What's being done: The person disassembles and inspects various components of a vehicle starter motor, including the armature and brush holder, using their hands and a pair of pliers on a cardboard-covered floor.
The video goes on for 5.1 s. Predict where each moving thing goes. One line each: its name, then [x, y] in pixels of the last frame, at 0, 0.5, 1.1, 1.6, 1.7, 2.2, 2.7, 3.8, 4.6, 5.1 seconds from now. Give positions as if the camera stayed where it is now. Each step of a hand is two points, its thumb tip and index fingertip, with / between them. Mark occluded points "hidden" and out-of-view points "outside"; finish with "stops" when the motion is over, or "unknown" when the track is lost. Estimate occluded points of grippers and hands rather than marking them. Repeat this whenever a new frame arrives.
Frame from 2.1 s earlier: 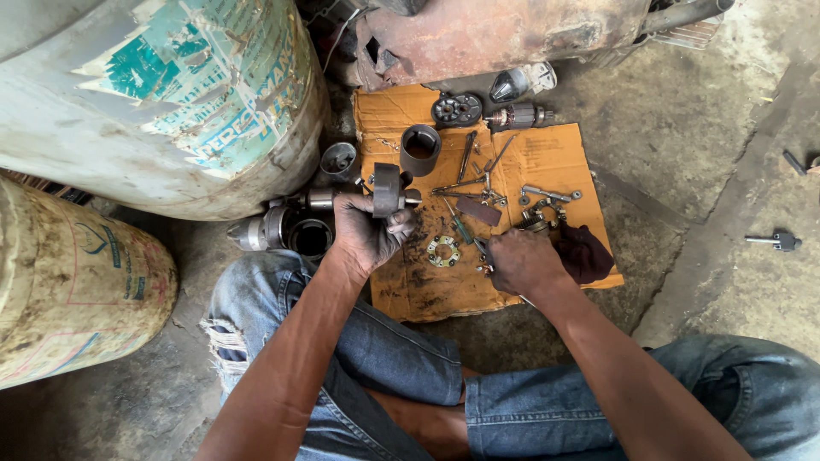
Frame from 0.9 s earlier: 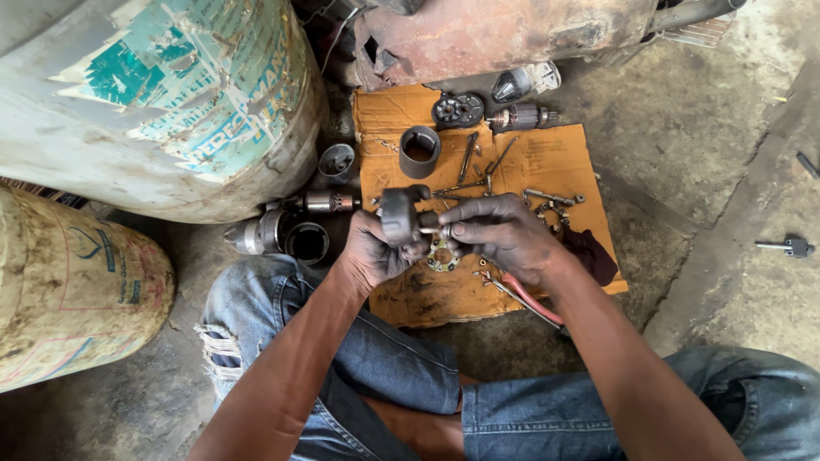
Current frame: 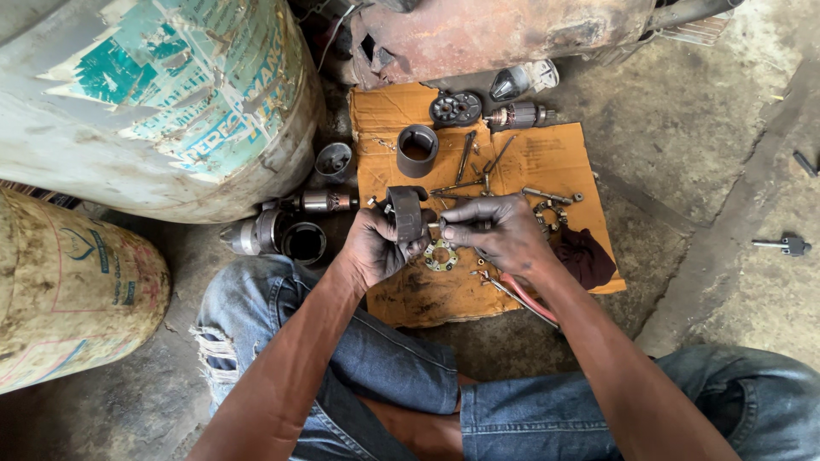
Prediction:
dark metal starter motor end cap with terminal bolt: [406, 214] [407, 215] [405, 215] [411, 218] [411, 218] [406, 214] [409, 214] [413, 216] [422, 222] [417, 222]
left hand: [399, 226]/[418, 194] [401, 230]/[422, 208] [404, 228]/[422, 214] [414, 228]/[427, 208] [412, 233]/[425, 206] [398, 230]/[410, 214] [404, 230]/[419, 214] [405, 231]/[424, 214] [417, 233]/[434, 211] [413, 233]/[429, 210]

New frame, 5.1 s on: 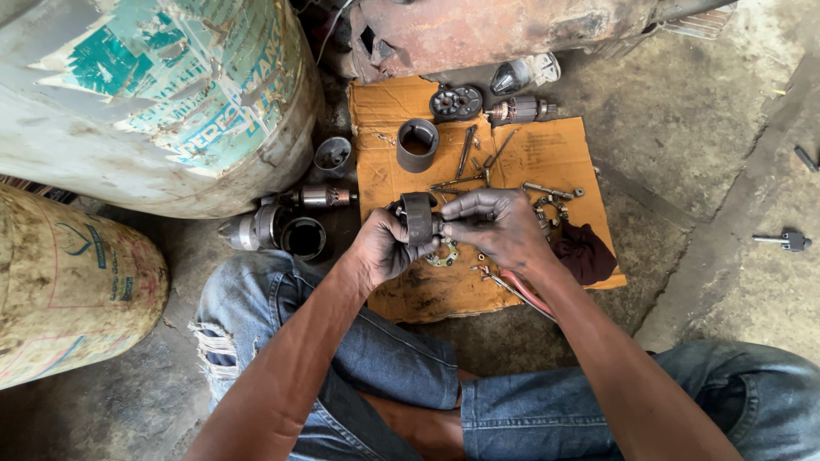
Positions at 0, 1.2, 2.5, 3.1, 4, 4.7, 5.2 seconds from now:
small metal nut: [482, 257] hidden [450, 221] [439, 219] [436, 215] [442, 221] [442, 220]
right hand: [448, 235]/[450, 217] [484, 254]/[487, 252] [455, 199]/[445, 206] [445, 214]/[447, 221] [445, 215]/[448, 224] [444, 211]/[454, 230] [447, 209]/[450, 240]

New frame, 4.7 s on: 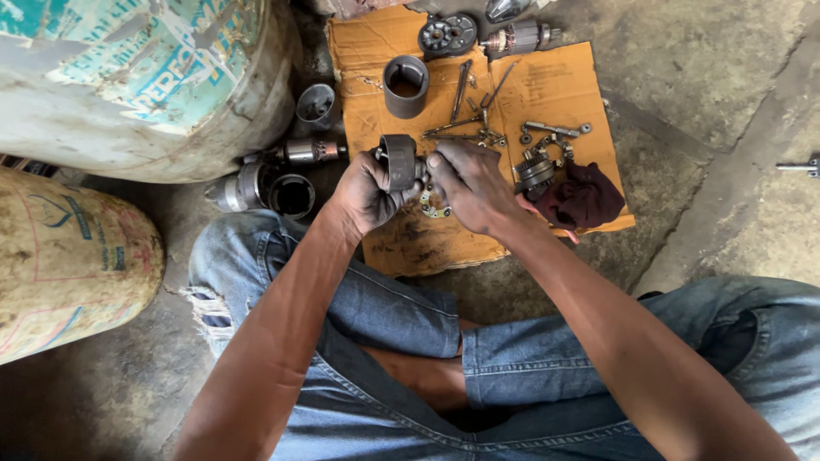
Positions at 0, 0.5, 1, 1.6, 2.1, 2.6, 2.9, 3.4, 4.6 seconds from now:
right hand: [429, 156]/[443, 178] [432, 154]/[438, 188] [437, 157]/[440, 180] [430, 153]/[444, 200] [443, 160]/[441, 184] [433, 154]/[440, 186] stops

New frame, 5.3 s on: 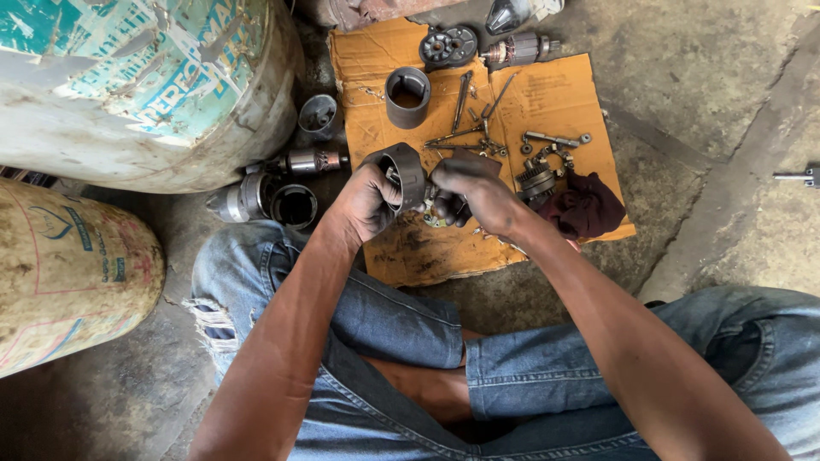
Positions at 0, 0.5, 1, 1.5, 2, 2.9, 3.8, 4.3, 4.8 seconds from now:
dark metal starter motor end cap with terminal bolt: [406, 175] [405, 176] [405, 177] [405, 175] [414, 174] [400, 189] [390, 178] [400, 184] [393, 187]
red-handled pliers: hidden hidden hidden hidden [559, 241] [559, 241] [504, 209] [476, 179] [460, 168]
small metal nut: hidden hidden hidden hidden hidden hidden [412, 179] [401, 183] [394, 184]
left hand: [407, 190]/[423, 162] [403, 193]/[419, 164] [404, 195]/[420, 165] [407, 191]/[421, 162] [408, 186]/[404, 154] [407, 155]/[372, 137] [375, 140]/[389, 151] [389, 149]/[408, 161] [382, 147]/[403, 163]
right hand: [443, 170]/[438, 197] [439, 178]/[440, 199] [435, 179]/[444, 202] [436, 175]/[441, 198] [448, 166]/[446, 185] [426, 196]/[431, 200] [511, 208]/[526, 200] [488, 166]/[472, 177] [482, 207]/[461, 183]

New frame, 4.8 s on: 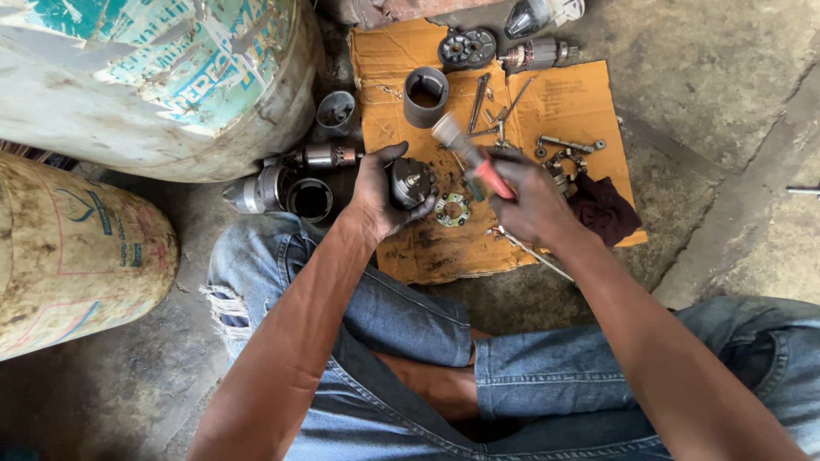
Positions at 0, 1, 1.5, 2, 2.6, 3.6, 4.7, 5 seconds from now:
dark metal starter motor end cap with terminal bolt: [410, 183] [414, 198] [415, 198] [396, 151] [414, 162] [423, 183] [416, 176] [411, 163]
red-handled pliers: [479, 166] [449, 195] [452, 197] [437, 212] [468, 189] [455, 197] [453, 204] [450, 202]
small metal nut: [411, 181] [417, 197] [419, 198] hidden hidden hidden hidden hidden
left hand: [401, 143]/[421, 160] [421, 161]/[442, 183] [426, 157]/[441, 182] [401, 135]/[384, 128] [414, 125]/[418, 124] [443, 229]/[431, 175] [427, 214]/[428, 164] [419, 179]/[410, 146]
right hand: [498, 206]/[478, 182] [486, 218]/[449, 183] [480, 213]/[455, 182] [450, 261]/[431, 252] [481, 228]/[471, 236] [470, 230]/[477, 227] stops

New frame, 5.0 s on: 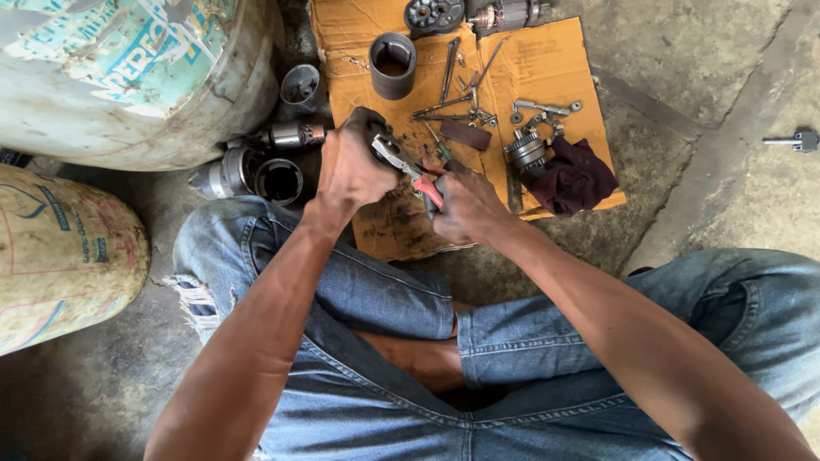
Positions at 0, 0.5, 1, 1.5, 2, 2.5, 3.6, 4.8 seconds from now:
dark metal starter motor end cap with terminal bolt: [377, 141] [377, 137] [378, 145] [375, 144] [380, 133] [376, 144] [381, 174] [401, 169]
red-handled pliers: [419, 179] [410, 187] [431, 178] [430, 178] [429, 178] [434, 179] [486, 173] [519, 205]
left hand: [385, 157]/[375, 124] [397, 147]/[365, 112] [396, 179]/[383, 133] [385, 165]/[374, 125] [398, 166]/[378, 117] [398, 170]/[383, 134] [413, 147]/[382, 147] [407, 170]/[411, 150]
right hand: [448, 210]/[452, 210] [429, 223]/[429, 207] [465, 203]/[450, 199] [468, 209]/[459, 201] [443, 204]/[442, 187] [464, 206]/[447, 194] [493, 221]/[523, 195] [415, 183]/[415, 162]

